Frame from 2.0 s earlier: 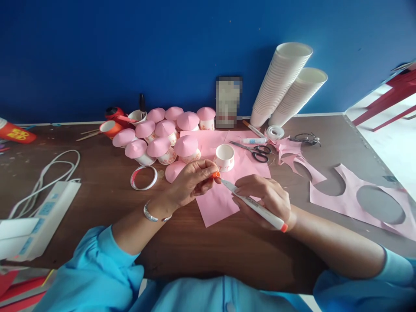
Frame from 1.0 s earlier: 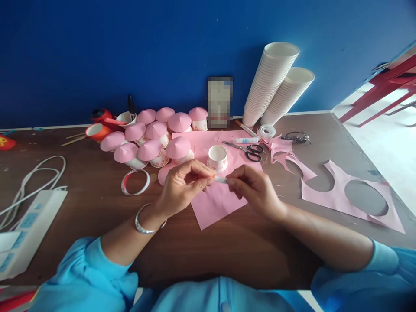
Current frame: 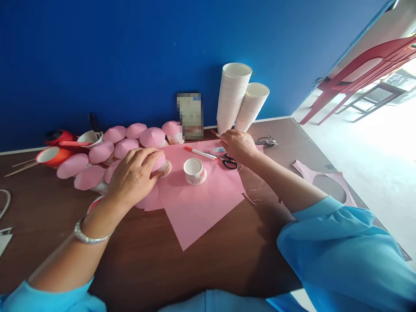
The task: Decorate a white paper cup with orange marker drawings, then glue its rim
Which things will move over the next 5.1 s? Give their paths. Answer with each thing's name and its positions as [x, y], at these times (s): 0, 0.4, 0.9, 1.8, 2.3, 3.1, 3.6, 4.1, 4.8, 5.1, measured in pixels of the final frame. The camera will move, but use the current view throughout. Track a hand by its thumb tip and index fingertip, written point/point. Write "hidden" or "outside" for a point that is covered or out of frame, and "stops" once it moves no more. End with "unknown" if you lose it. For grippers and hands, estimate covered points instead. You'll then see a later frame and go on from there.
white paper cup with flower drawings: [194, 171] [194, 171] [194, 171] [194, 173] [202, 164] [195, 176] [189, 173] [189, 170] [191, 173] [192, 173]
white marker with orange end: [222, 139] [222, 139] [220, 132] [210, 148] [205, 142] [204, 153] [220, 162] [217, 181] [222, 198] [222, 197]
orange marker cap: [214, 133] [214, 133] [210, 129] [195, 160] [187, 175] hidden hidden hidden hidden hidden
left hand: [161, 166]/[167, 155] [157, 169]/[162, 149] [176, 189]/[183, 172] [177, 188]/[180, 188] [176, 178]/[181, 165] [182, 171]/[204, 166] [190, 187]/[197, 172] [191, 182]/[196, 174] [198, 188]/[196, 181] [198, 188]/[196, 182]
right hand: [222, 141]/[219, 141] [226, 139]/[224, 138] [228, 136]/[223, 134] [199, 181]/[199, 147] [199, 170]/[198, 144] [201, 180]/[199, 145] [226, 162]/[214, 155] [206, 183]/[207, 181] [208, 192]/[201, 192] [208, 190]/[201, 192]

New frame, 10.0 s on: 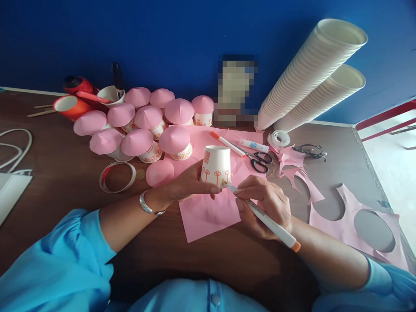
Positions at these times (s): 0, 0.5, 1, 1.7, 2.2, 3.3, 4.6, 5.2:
left hand: [225, 192]/[224, 179] [224, 186]/[221, 177] [218, 186]/[220, 175] [226, 188]/[224, 180] [226, 188]/[226, 176] [219, 186]/[224, 172] [224, 189]/[226, 179] [225, 190]/[225, 175]

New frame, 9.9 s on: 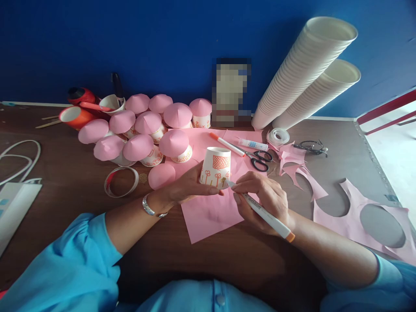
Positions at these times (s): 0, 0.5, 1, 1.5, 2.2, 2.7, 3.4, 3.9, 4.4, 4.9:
white marker with orange end: [261, 211] [261, 211] [261, 211] [261, 212] [262, 214] [262, 210] [266, 218] stops
left hand: [224, 191]/[227, 178] [225, 191]/[226, 177] [223, 190]/[226, 175] [222, 190]/[226, 177] [223, 190]/[227, 177] [221, 183]/[228, 164] [224, 189]/[227, 176] stops
right hand: [239, 191]/[234, 195] [238, 191]/[235, 195] [239, 190]/[235, 195] [238, 191]/[235, 197] [239, 193]/[236, 199] [241, 203]/[240, 191] [241, 196]/[239, 201] stops

